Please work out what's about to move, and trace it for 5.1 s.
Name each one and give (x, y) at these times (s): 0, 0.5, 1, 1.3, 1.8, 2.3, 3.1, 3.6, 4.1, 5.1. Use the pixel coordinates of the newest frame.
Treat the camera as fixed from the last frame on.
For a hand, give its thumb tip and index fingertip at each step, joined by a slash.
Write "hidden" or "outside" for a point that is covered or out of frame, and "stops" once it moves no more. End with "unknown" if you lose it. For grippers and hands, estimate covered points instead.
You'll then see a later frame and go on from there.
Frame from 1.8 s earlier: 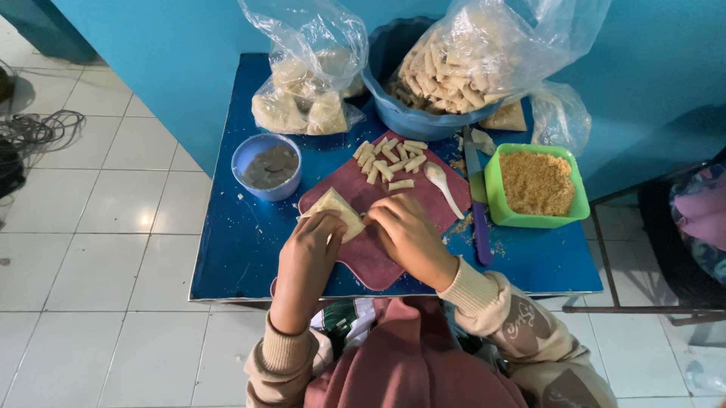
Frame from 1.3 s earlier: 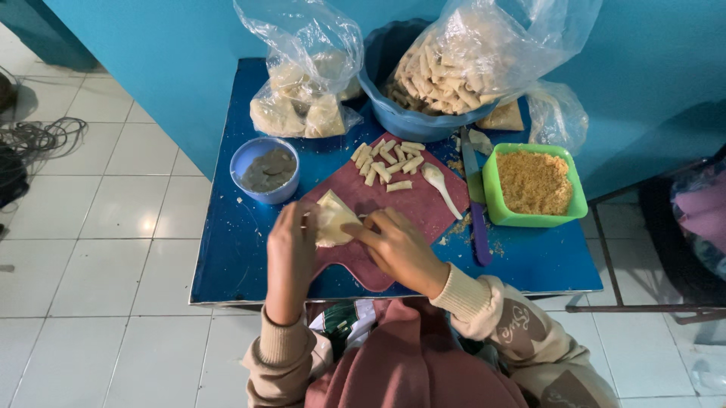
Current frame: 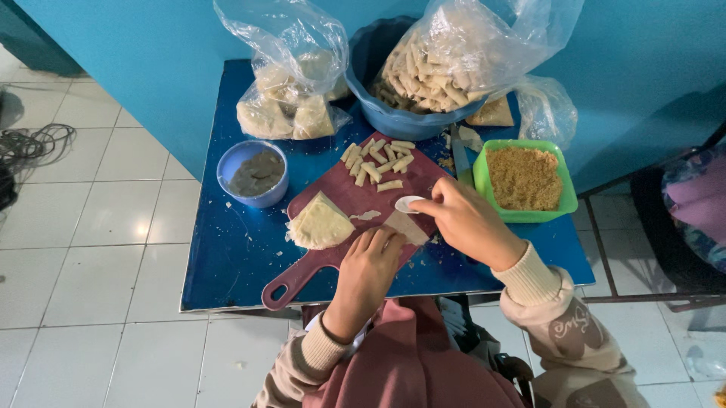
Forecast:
white plastic spoon: (414, 205) (428, 190) stops
left hand: (395, 254)/(404, 236) (395, 255)/(404, 238) (393, 251)/(400, 238) (380, 241)/(379, 229) (388, 236)/(376, 230) (389, 241)/(376, 222) (385, 235)/(381, 221) (391, 237)/(392, 229) stops
right hand: (436, 213)/(414, 207) (445, 204)/(436, 196) (439, 206)/(441, 200) (502, 197)/(516, 194) (505, 190)/(507, 192) (415, 218)/(419, 215) (418, 228)/(419, 223) (415, 235)/(423, 228) (413, 231)/(413, 222) (413, 239)/(410, 230)

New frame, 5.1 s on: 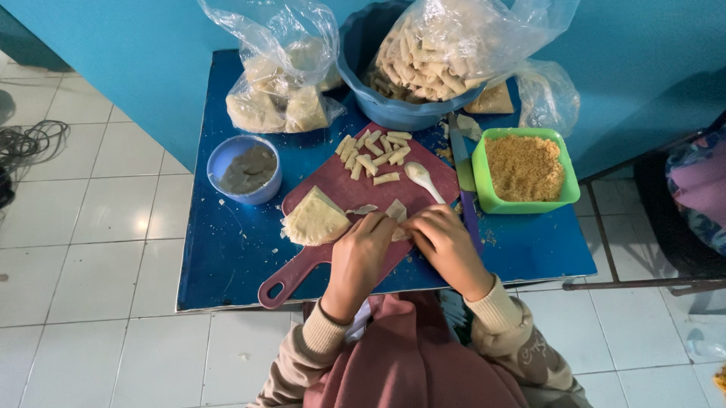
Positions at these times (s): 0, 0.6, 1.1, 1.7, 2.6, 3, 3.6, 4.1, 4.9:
thin pastry wrapper: (398, 221) (398, 219) (397, 217) (397, 215) (392, 202) (390, 196) (387, 177) stops
left hand: (390, 233)/(394, 225) (386, 236)/(386, 224) (392, 215)/(388, 214) (389, 223)/(390, 215) (385, 216)/(390, 187) (328, 230)/(329, 210) (327, 223)/(324, 223) (344, 225)/(334, 214) (317, 219)/(313, 215)
right hand: (412, 233)/(408, 224) (402, 247)/(403, 229) (401, 218)/(404, 211) (404, 228)/(401, 213) (400, 224)/(399, 197) (394, 201)/(393, 190) (370, 224)/(354, 211) (362, 220)/(354, 213) (355, 238)/(335, 224)

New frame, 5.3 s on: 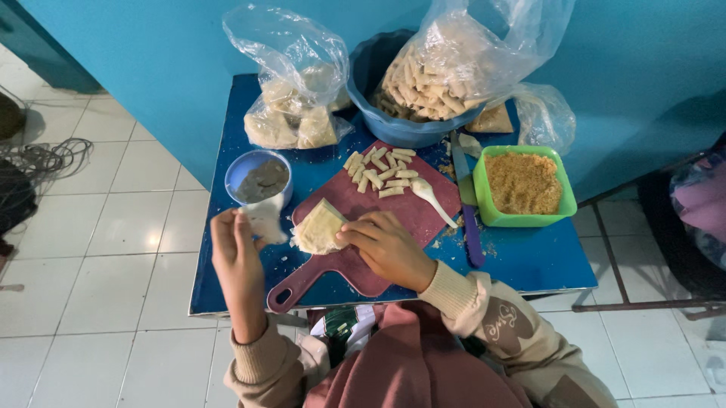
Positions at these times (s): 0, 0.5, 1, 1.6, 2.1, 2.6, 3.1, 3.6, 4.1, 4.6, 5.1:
white plastic spoon: (428, 194) (430, 195) (414, 210) (420, 202) (437, 190) stops
thin pastry wrapper: (265, 219) (404, 225) (404, 237) (404, 237) (404, 237) (404, 237) (404, 237) (404, 237) (404, 237) (396, 233) (398, 236)
left hand: (239, 217)/(244, 213) (412, 232)/(408, 232) (382, 246)/(382, 237) (384, 243)/(383, 239) (387, 247)/(377, 238) (387, 244)/(381, 240) (384, 245)/(377, 242) (388, 242)/(381, 234) (390, 249)/(379, 238) (397, 251)/(380, 234) (387, 245)/(380, 236)
right hand: (359, 248)/(340, 236) (439, 205)/(445, 183) (443, 227)/(418, 212) (437, 225)/(421, 207) (445, 218)/(439, 208) (524, 177)/(539, 182) (513, 176)/(515, 184) (505, 194)/(502, 191) (438, 212)/(441, 212) (405, 247)/(400, 238) (404, 236)/(405, 229)

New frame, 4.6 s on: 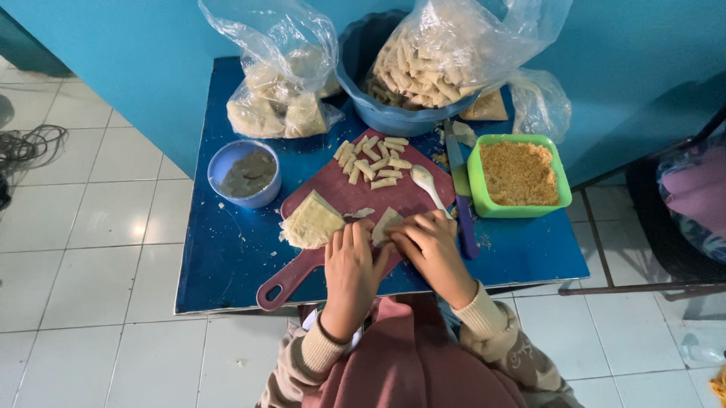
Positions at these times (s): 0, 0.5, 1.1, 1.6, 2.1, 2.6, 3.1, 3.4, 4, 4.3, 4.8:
left hand: (389, 245)/(371, 227) (379, 238)/(371, 230) (383, 236)/(382, 228) (386, 239)/(383, 231) (387, 240)/(386, 236) (382, 243)/(381, 237) (386, 227)/(382, 223) (384, 222)/(381, 215) (386, 236)/(385, 226) (381, 242)/(387, 222) (349, 228)/(360, 196)
right hand: (397, 240)/(392, 231) (395, 229)/(396, 222) (405, 234)/(413, 228) (398, 233)/(404, 216) (398, 239)/(397, 227) (394, 254)/(395, 231) (395, 227)/(396, 219) (396, 230)/(394, 220) (401, 237)/(401, 224) (406, 240)/(398, 221) (391, 225)/(389, 200)

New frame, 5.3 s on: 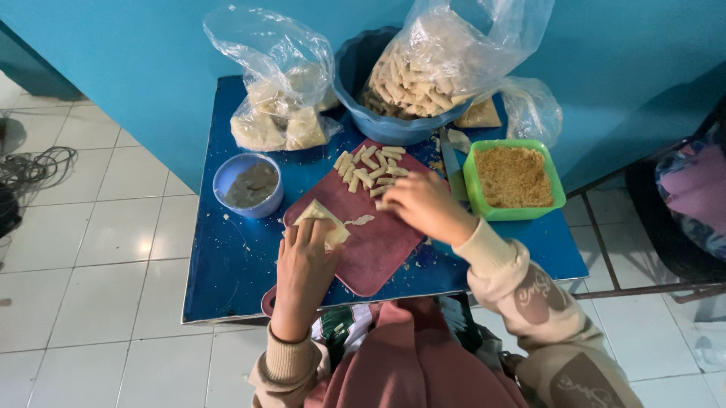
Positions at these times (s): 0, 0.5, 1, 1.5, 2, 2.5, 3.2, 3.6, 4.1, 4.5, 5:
thin pastry wrapper: (383, 205) (405, 188) stops
thin pastry wrapper: hidden (325, 224) (324, 221) (294, 216) (395, 210) (401, 210) (407, 212) (402, 217) (401, 221) (404, 222) (388, 228)
thin pastry wrapper: hidden hidden hidden hidden hidden hidden hidden hidden (392, 226) (388, 226) (301, 219)
left hand: (338, 248)/(330, 227) (330, 243)/(325, 237) (319, 232)/(314, 232) (274, 207)/(275, 207) (385, 226)/(384, 219) (420, 239)/(404, 222) (404, 232)/(406, 222) (388, 228)/(388, 223) (379, 230)/(377, 226) (367, 232)/(371, 229) (300, 228)/(293, 223)
right hand: (388, 205)/(387, 194) (364, 236)/(355, 226) (359, 248)/(346, 234) (351, 250)/(331, 232) (409, 215)/(395, 208) (417, 228)/(409, 219) (419, 226)/(413, 220) (410, 228)/(410, 225) (412, 226)/(410, 223) (412, 230)/(403, 222) (399, 231)/(386, 216)

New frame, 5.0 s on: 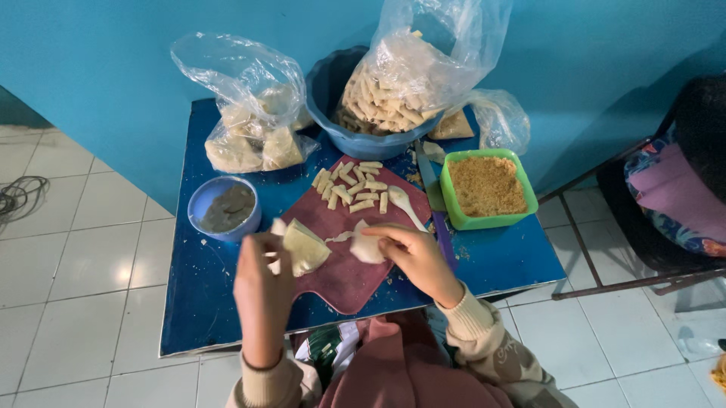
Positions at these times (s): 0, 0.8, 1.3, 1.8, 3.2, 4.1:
white plastic spoon: (403, 203) (403, 203) (408, 201) (381, 223) (402, 193) (409, 198)
thin pastry wrapper: (278, 240) (293, 247) stops
left hand: (281, 248)/(274, 244) (328, 233)/(326, 224) (381, 268)/(385, 245) (381, 272)/(377, 248) (376, 278)/(379, 251) (358, 261)/(356, 243)
right hand: (381, 245)/(367, 230) (401, 233)/(396, 224) (415, 208)/(417, 193) (408, 237)/(387, 224) (416, 217)/(409, 206) (462, 205)/(476, 206)

